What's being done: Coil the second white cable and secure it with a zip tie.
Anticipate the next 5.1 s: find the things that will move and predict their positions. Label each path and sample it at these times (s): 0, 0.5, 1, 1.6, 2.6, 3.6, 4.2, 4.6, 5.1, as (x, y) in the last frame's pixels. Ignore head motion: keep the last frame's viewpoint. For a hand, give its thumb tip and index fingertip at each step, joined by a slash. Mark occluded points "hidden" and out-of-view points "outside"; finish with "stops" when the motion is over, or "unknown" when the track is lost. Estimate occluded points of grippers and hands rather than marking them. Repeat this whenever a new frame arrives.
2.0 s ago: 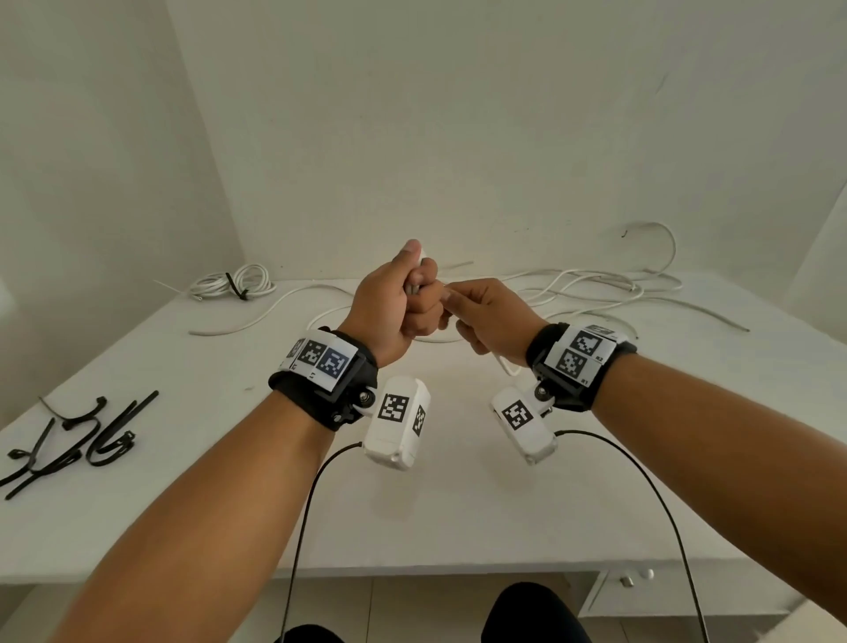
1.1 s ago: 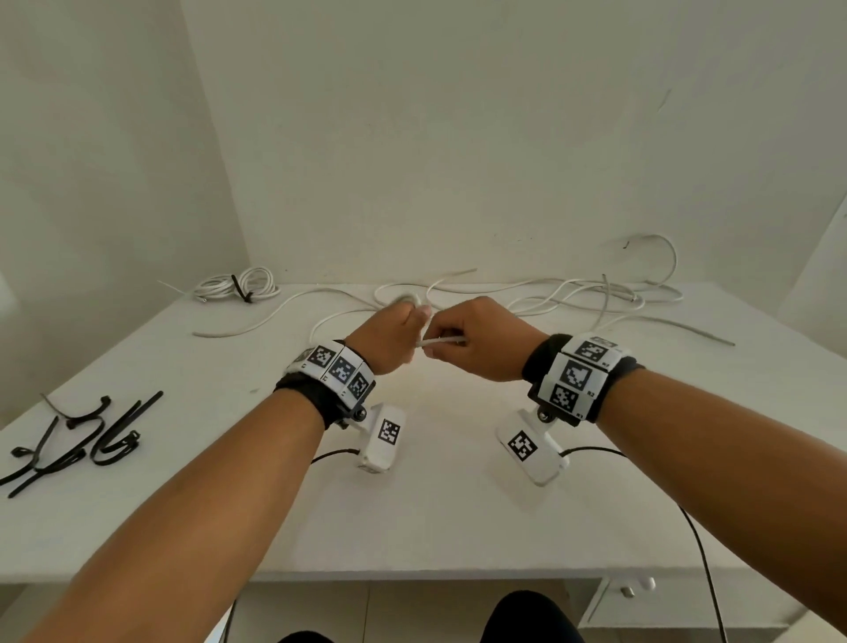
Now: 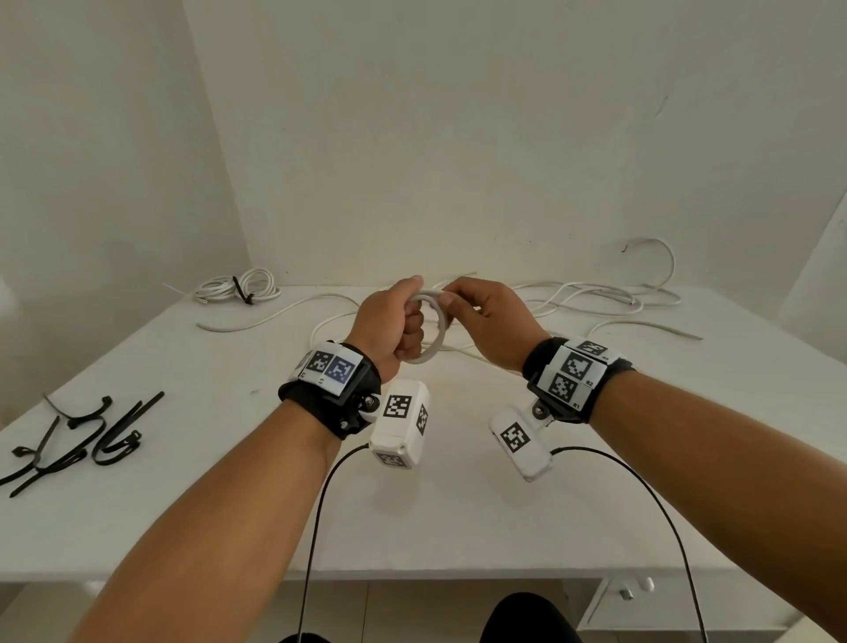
white cable: (429, 325) (420, 287) (417, 290) (432, 348) (397, 329) (405, 283) (437, 323) (433, 319) (417, 294)
left hand: (417, 280)/(400, 311) (387, 249)/(398, 276) (417, 269)/(420, 289) (427, 314)/(424, 336) (382, 281)/(369, 317) (411, 289)/(419, 285) (428, 282)/(439, 346) (415, 258)/(431, 304) (395, 246)/(395, 284)
right hand: (444, 293)/(443, 313) (443, 331)/(435, 338) (427, 355)/(420, 361) (425, 349)/(437, 355) (459, 301)/(466, 322) (416, 359)/(425, 370) (434, 327)/(429, 326) (435, 282)/(423, 280) (418, 275)/(413, 246)

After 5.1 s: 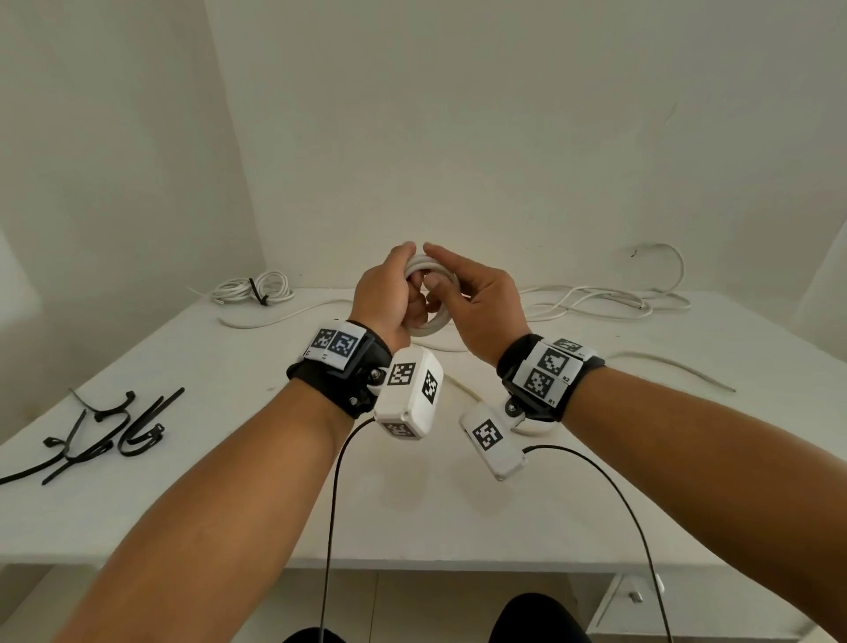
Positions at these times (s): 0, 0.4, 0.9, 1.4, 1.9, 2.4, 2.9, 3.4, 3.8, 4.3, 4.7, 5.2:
white cable: (431, 294) (397, 317) (201, 343) (72, 401) (129, 387) (301, 360) (427, 371) (422, 373) (413, 362) (410, 364) (412, 367) (402, 358)
black zip tie: (139, 422) (139, 422) (130, 428) (122, 435) (155, 396) (369, 339) (443, 324) (430, 357) (410, 317) (408, 306) (423, 309) (417, 302)
left hand: (411, 248)/(411, 284) (381, 266)/(386, 302) (176, 311)/(171, 328) (37, 377)/(32, 394) (103, 357)/(94, 376) (291, 323)/(283, 342) (430, 330)/(424, 352) (416, 331)/(418, 356) (404, 319)/(417, 336) (396, 318)/(404, 336) (410, 321)/(424, 335) (397, 311)/(410, 319)
right hand: (433, 275)/(428, 248) (407, 292)/(395, 274) (257, 352)/(266, 356) (140, 429)/(134, 424) (198, 358)/(185, 375) (353, 323)/(338, 313) (442, 298)/(440, 291) (426, 315)/(428, 327) (423, 302)/(415, 300) (402, 325)/(405, 318) (417, 314)/(418, 322) (422, 297)/(414, 312)

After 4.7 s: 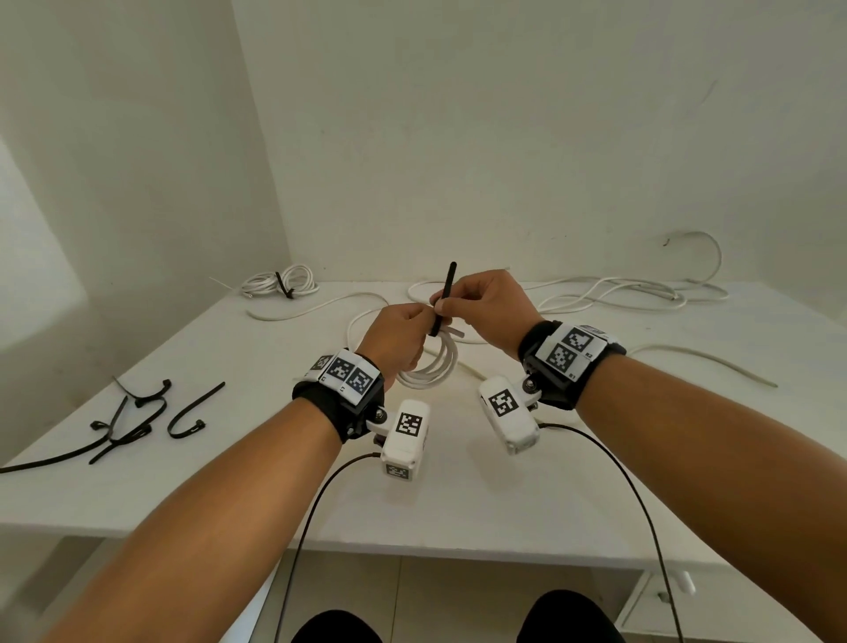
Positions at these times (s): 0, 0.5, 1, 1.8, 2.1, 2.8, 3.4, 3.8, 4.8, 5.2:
white cable: (433, 358) (423, 349) (419, 337) (430, 338) (431, 341) (439, 353) (446, 348) (446, 348) (369, 332) (359, 303)
black zip tie: (443, 298) (437, 292) (431, 304) (439, 306) (435, 307) (444, 303) (445, 293) (449, 277) (365, 293) (359, 270)
left hand: (431, 312)/(445, 326) (418, 302)/(430, 310) (420, 290)/(431, 302) (431, 300)/(443, 313) (431, 298)/(442, 316) (433, 306)/(450, 313) (435, 292)/(455, 307) (455, 308)/(450, 309) (377, 308)/(372, 308) (336, 344)/(313, 324)
right hand: (437, 305)/(439, 313) (443, 287)/(435, 302) (435, 296)/(438, 319) (438, 288)/(443, 313) (432, 294)/(447, 326) (446, 276)/(444, 288) (443, 278)/(449, 296) (448, 267)/(448, 283) (385, 303)/(384, 318) (361, 294)/(373, 298)

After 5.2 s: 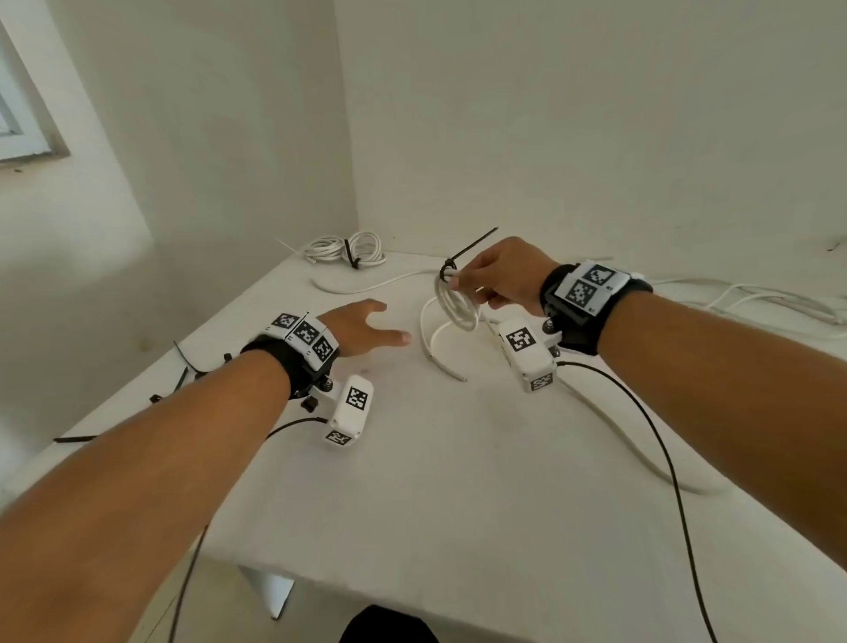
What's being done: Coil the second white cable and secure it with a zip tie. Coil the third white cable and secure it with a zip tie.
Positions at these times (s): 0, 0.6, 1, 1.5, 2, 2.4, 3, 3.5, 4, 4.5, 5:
white cable: (457, 301) (389, 243) (388, 259) (398, 262) stops
black zip tie: (458, 257) (383, 225) (374, 242) stops
white cable: (629, 441) (629, 441) (629, 441) (629, 441) (629, 441) (571, 405) (598, 390) (560, 337) (507, 312) (540, 341) (544, 342)
left hand: (413, 337)/(384, 307) (395, 361)/(364, 308) (395, 363)/(366, 309) (394, 363)/(365, 309) (395, 360)/(364, 307) (390, 356)/(362, 307) (444, 266)/(452, 291) (435, 239)/(434, 263) (496, 203)/(524, 197) (538, 250)/(540, 270) (521, 301)/(497, 323)
right hand: (451, 283)/(462, 289) (389, 246)/(400, 242) (385, 257)/(385, 253) (396, 262)/(398, 258) (437, 305)/(423, 319) (438, 332)/(435, 330) (454, 276)/(459, 268) (513, 290)/(508, 304) (509, 335)/(499, 334) (574, 363)/(565, 374) (586, 345)/(590, 366)

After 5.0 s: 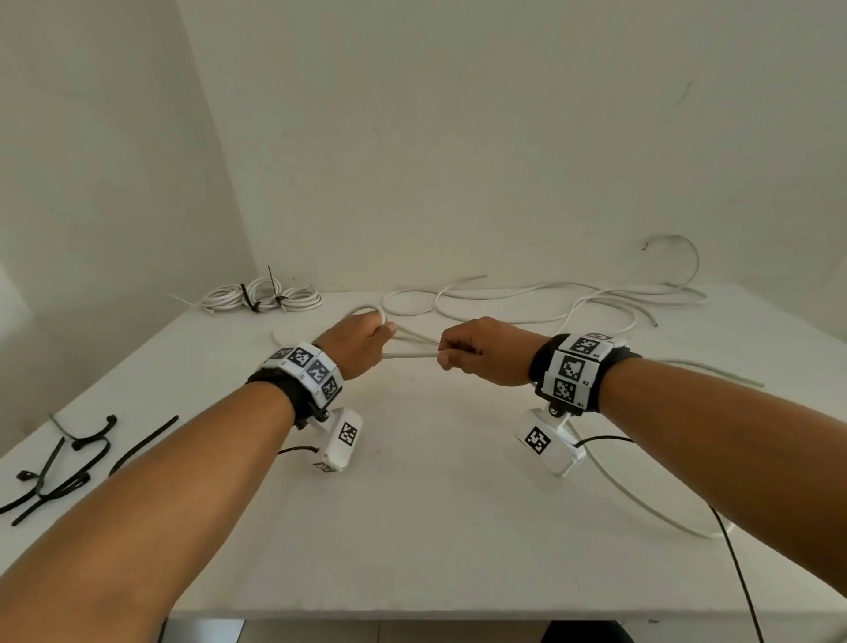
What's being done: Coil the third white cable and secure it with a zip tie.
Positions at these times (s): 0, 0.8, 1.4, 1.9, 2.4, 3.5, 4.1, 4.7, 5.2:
white cable: (413, 354) (424, 318) (405, 326) (371, 307) (401, 346) (417, 310) (404, 308) (414, 320) (389, 334)
left hand: (392, 321)/(376, 344) (389, 325)/(368, 361) (372, 255)/(390, 271) (384, 295)/(390, 312) (393, 320)/(378, 351) (400, 284)/(393, 331) (394, 244)/(400, 277) (428, 314)/(412, 353) (401, 347)/(363, 353)
right hand: (441, 351)/(448, 368) (454, 297)/(467, 311) (415, 329)/(422, 358) (408, 366)/(399, 374) (427, 375)/(422, 355) (445, 300)/(456, 326) (421, 349)/(418, 362) (418, 375)/(405, 374) (457, 342)/(469, 354)

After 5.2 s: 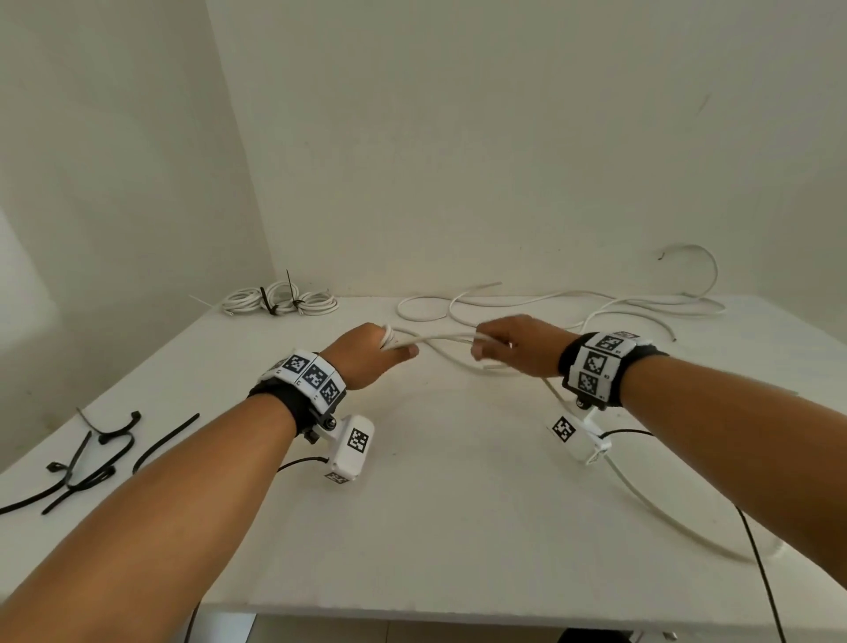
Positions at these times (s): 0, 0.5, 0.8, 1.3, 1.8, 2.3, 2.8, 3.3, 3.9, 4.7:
white cable: (404, 338) (418, 295) (406, 275) (419, 282) (429, 303) (434, 334) (435, 335) (417, 334) (308, 341) (54, 412)
left hand: (416, 351)/(379, 355) (407, 262)/(407, 312) (397, 241)/(407, 279) (439, 261)/(435, 293) (446, 295)/(440, 328) (449, 274)/(442, 338) (431, 262)/(432, 326) (406, 265)/(413, 313) (296, 303)/(299, 330) (23, 388)/(22, 407)
right hand: (472, 347)/(484, 359) (457, 288)/(460, 315) (437, 310)/(433, 343) (437, 345)/(443, 353) (440, 350)/(440, 362) (439, 324)/(438, 322) (442, 304)/(425, 287) (419, 290)/(410, 290) (315, 317)/(304, 293) (128, 458)/(132, 452)

